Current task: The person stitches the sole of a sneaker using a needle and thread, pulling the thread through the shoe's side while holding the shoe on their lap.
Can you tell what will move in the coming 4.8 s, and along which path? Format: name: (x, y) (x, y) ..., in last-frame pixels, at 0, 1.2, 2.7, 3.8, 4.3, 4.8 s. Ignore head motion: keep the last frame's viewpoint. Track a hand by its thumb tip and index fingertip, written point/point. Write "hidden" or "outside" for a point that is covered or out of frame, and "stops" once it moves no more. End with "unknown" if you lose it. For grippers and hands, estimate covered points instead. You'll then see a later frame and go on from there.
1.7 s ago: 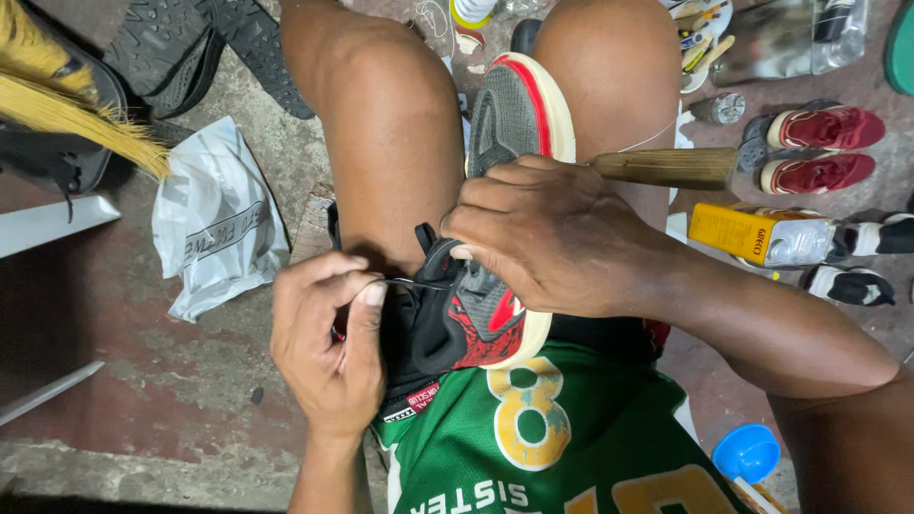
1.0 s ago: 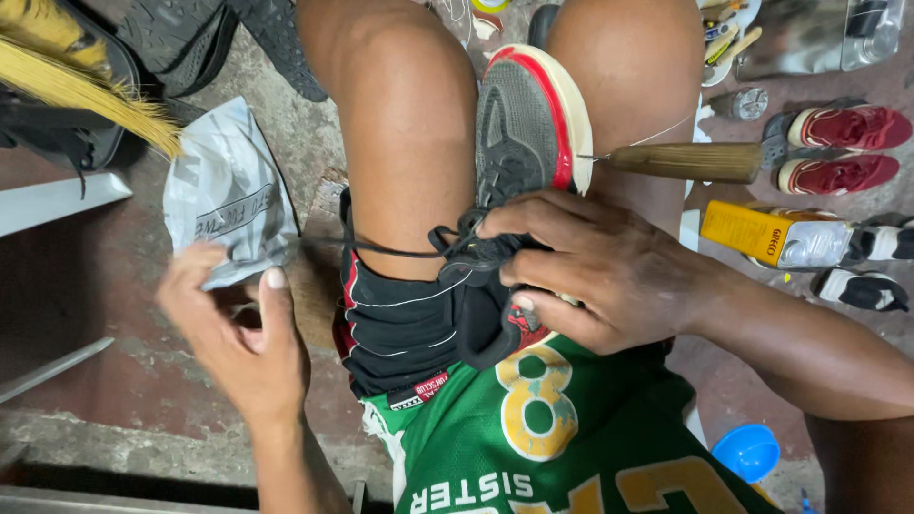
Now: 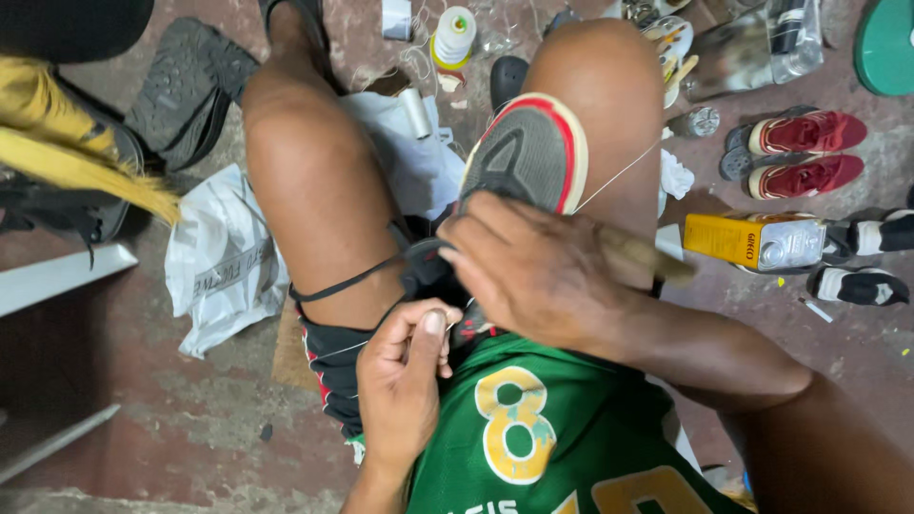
gray and red sneaker with cream sole: (511, 193) (450, 228) hidden hidden (433, 234) (429, 254)
wooden-handled stitching awl: (640, 253) (594, 220) (589, 190) (683, 170) (703, 133) (731, 124)
white stitching thread: (350, 347) (566, 177) (547, 193) (586, 137) (527, 191) (537, 194)
left hand: (432, 317)/(454, 319) (448, 270)/(457, 249) unknown
right hand: (451, 264)/(444, 233) (598, 237)/(582, 201) (582, 212)/(578, 181) (563, 220)/(556, 197) (531, 216)/(573, 189) (574, 209)/(607, 185)

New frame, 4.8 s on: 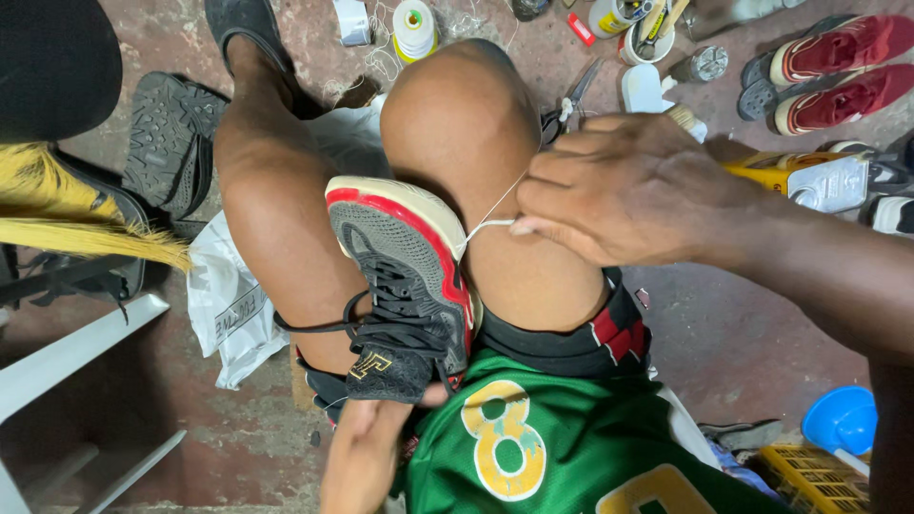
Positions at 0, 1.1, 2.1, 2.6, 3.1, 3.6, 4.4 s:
gray and red sneaker with cream sole: (407, 283) (401, 230) (388, 224) (392, 225) (393, 222) (380, 223) (412, 282)
wooden-handled stitching awl: (678, 123) (677, 142) (619, 236) (585, 246) (553, 256) (523, 265) (519, 219)
white stitching thread: (483, 226) (485, 235) (470, 261) (523, 187) (514, 209) (497, 219) (491, 211)
left hand: (405, 396)/(424, 379) (471, 264)/(461, 253) (450, 278)/(438, 212) (522, 287)/(445, 188) (519, 279)/(447, 179) (463, 293)/(408, 226) (373, 390)/(374, 403)
right hand: (522, 238)/(553, 206) (511, 232)/(533, 203) (539, 278)/(548, 262) (611, 117)/(621, 108) (596, 171)/(581, 160) (544, 258)/(529, 208) (452, 254)/(467, 172)

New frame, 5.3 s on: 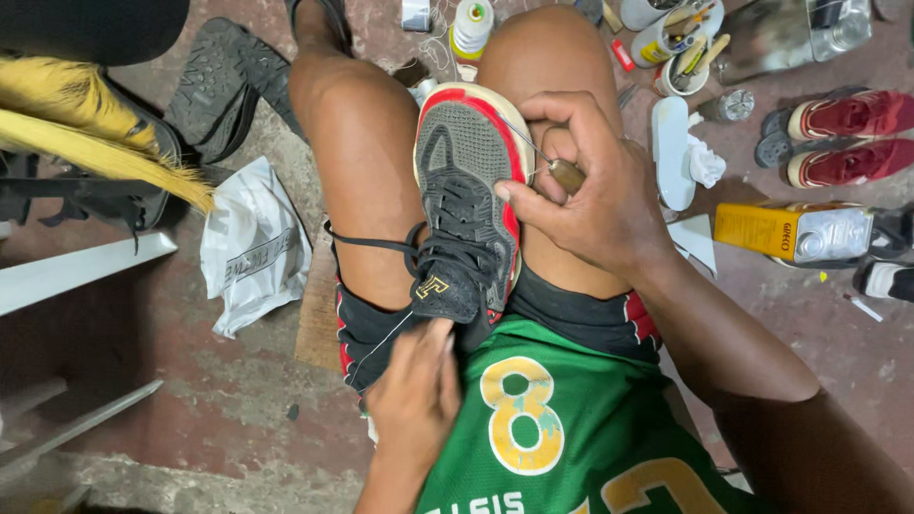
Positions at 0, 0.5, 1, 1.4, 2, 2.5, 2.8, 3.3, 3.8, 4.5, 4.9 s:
gray and red sneaker with cream sole: (466, 207) (467, 206) (454, 210) (452, 216) (449, 218) (457, 218) (461, 216) (447, 231) (467, 226) stops
wooden-handled stitching awl: (560, 173) (557, 180) (574, 182) (599, 181) (621, 150) (515, 185) (552, 127) (666, 123) (605, 209) (598, 200) (571, 204)
white stitching thread: (388, 336) (523, 188) (596, 150) (520, 192) (512, 190) (557, 147) (557, 152) (558, 160) (565, 189) stops
left hand: (437, 348)/(437, 334) (450, 297)/(441, 322) (430, 288)/(448, 302) (430, 290)/(436, 291) (452, 289)/(453, 294) (455, 323)/(454, 330) (454, 321)/(454, 332) (426, 296)/(440, 254) (405, 255)/(439, 201) stops
right hand: (502, 190)/(526, 114) (504, 199)/(530, 115) (532, 231)/(560, 91) (549, 228)/(555, 117) (566, 167)/(578, 169) (471, 176)/(491, 171) (502, 136)/(520, 150) (680, 81)/(625, 90) (592, 216)/(564, 177) (591, 215)/(562, 174) (593, 234)/(545, 183)

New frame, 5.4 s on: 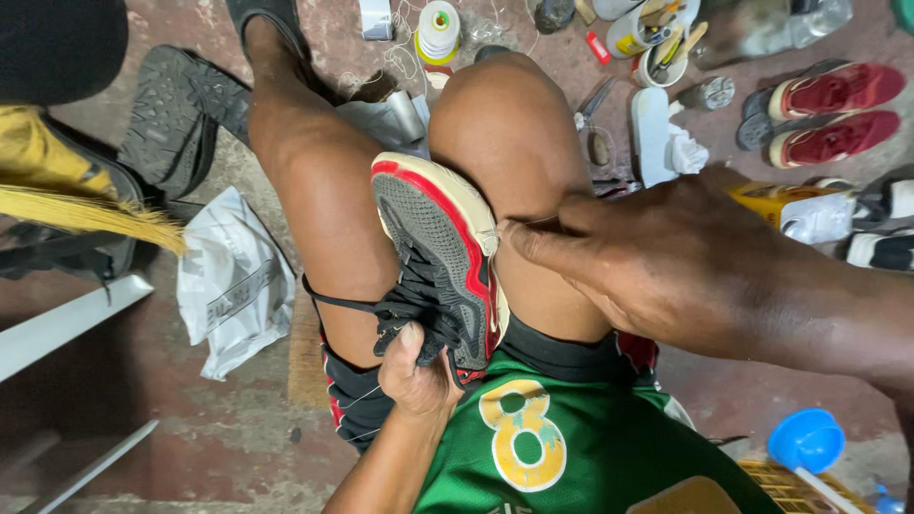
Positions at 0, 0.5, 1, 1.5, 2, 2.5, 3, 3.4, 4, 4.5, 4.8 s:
gray and red sneaker with cream sole: (438, 264) (441, 266) (437, 265) (441, 265) (454, 246) (479, 237) (473, 223) (437, 258) stops
wooden-handled stitching awl: (543, 228) (508, 227) (517, 246) (571, 274) (591, 281) (631, 287) (640, 258) (541, 245) (561, 252) (552, 248) (554, 247)
white stitching thread: (544, 227) (544, 227) (544, 227) (544, 227) (490, 294) (435, 362) (598, 194) (498, 224) (520, 240) stops
left hand: (410, 330)/(434, 283) (423, 332)/(447, 272) (419, 326)/(446, 287) (386, 407)/(430, 360) (351, 403)/(305, 383) (385, 433)/(379, 426) (462, 319)/(479, 307) (447, 296)/(453, 264) (444, 287)/(452, 256) (443, 287)/(447, 255) (435, 286)/(436, 254)
right hand: (579, 282)/(510, 231) (555, 271)/(501, 232) (509, 269)/(493, 248) (444, 419)/(413, 343) (412, 338)/(423, 320) (432, 316)/(439, 297) (426, 332)/(446, 315) (535, 314)/(529, 240) (599, 272)/(578, 246) (584, 253)/(568, 239) (589, 251)/(568, 241)

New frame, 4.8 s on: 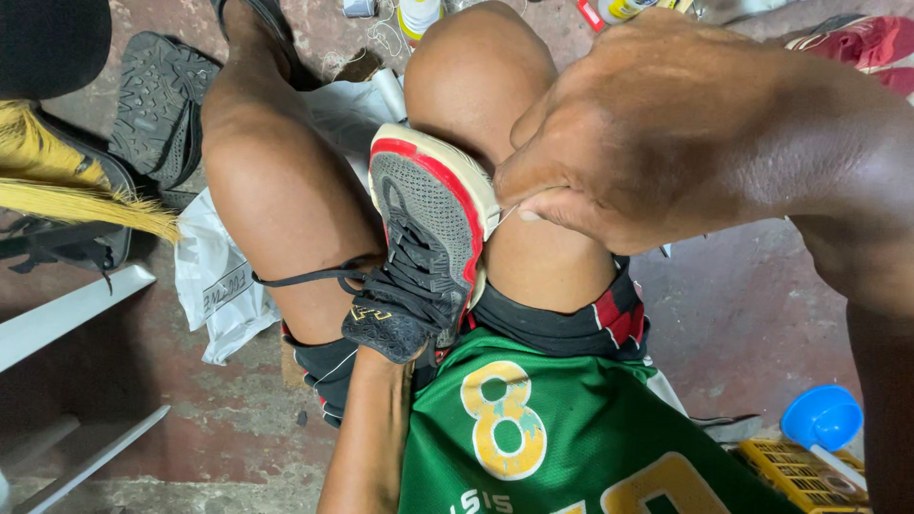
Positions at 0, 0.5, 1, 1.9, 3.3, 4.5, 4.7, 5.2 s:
gray and red sneaker with cream sole: (426, 240) (419, 238) (410, 247) (412, 257) (392, 203) (392, 204) (392, 204) (425, 245)
wooden-handled stitching awl: (514, 208) (500, 209) (490, 204) (550, 185) (622, 216) (544, 232) (534, 234) (528, 194)
white stitching thread: (506, 214) (496, 210) (481, 207) (501, 198) (522, 229) (532, 146) (538, 151) (502, 207)
left hand: (418, 263)/(419, 231) (422, 288)/(413, 253) (415, 282)/(408, 255) (349, 362)/(336, 349) (482, 236)/(495, 159) (523, 253)/(444, 109) (508, 249)/(442, 118) (409, 376)/(361, 342)
right hand: (549, 210)/(531, 203) (554, 231)/(532, 198) (501, 218)/(534, 184) (535, 221)/(610, 166) (547, 249)/(549, 231) (614, 148)/(597, 93) (554, 231)/(524, 168) (465, 251)/(462, 136)

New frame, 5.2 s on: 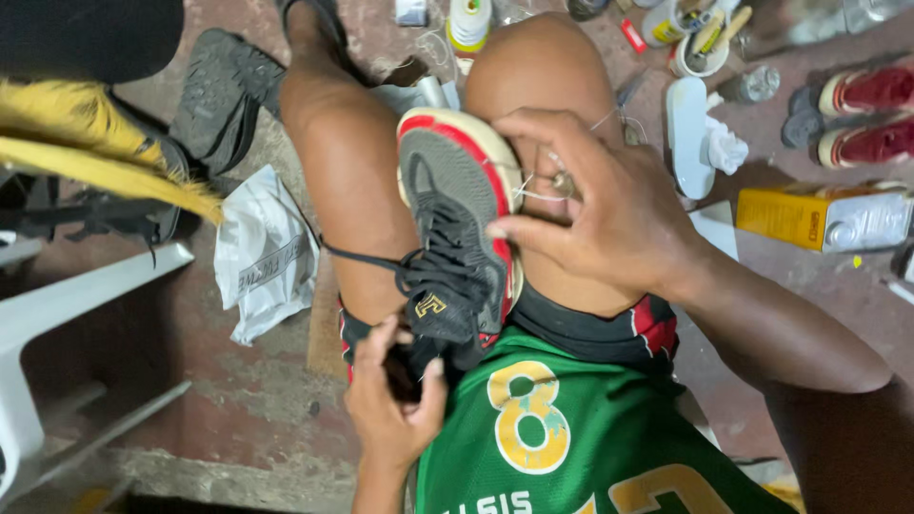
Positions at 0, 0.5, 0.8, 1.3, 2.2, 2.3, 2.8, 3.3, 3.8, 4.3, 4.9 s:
gray and red sneaker with cream sole: (457, 231) (465, 219) (467, 219) (459, 221) (457, 228) (453, 231) (464, 219) (451, 231) (445, 230) (440, 235) (442, 242)
wooden-handled stitching awl: (563, 183) (565, 171) (569, 174) (554, 180) (546, 192) (545, 193) (553, 186) (534, 191) (583, 217) (566, 196) (499, 195)
white stitching thread: (540, 188) (538, 165) (543, 162) (380, 378) (525, 186) (524, 187) (533, 179) (516, 182) (530, 155) (515, 196) (545, 114)
left hand: (427, 357)/(386, 317) (433, 339)/(412, 329) (398, 350)/(400, 366) (332, 421)/(325, 460) (450, 322)/(449, 322) (437, 328)/(438, 332) (449, 323)/(443, 329) (415, 344)/(418, 381) (413, 330)/(433, 347) (414, 337)/(407, 360) (437, 330)/(441, 344)
right hand: (498, 233)/(510, 125) (495, 213)/(506, 123) (500, 215)/(512, 126) (489, 214)/(496, 128) (483, 223)/(494, 135) (482, 224)/(491, 137) (487, 216)/(494, 130) (474, 225)/(480, 140) (550, 257)/(549, 123) (522, 204)/(541, 188) (444, 186)/(472, 191)

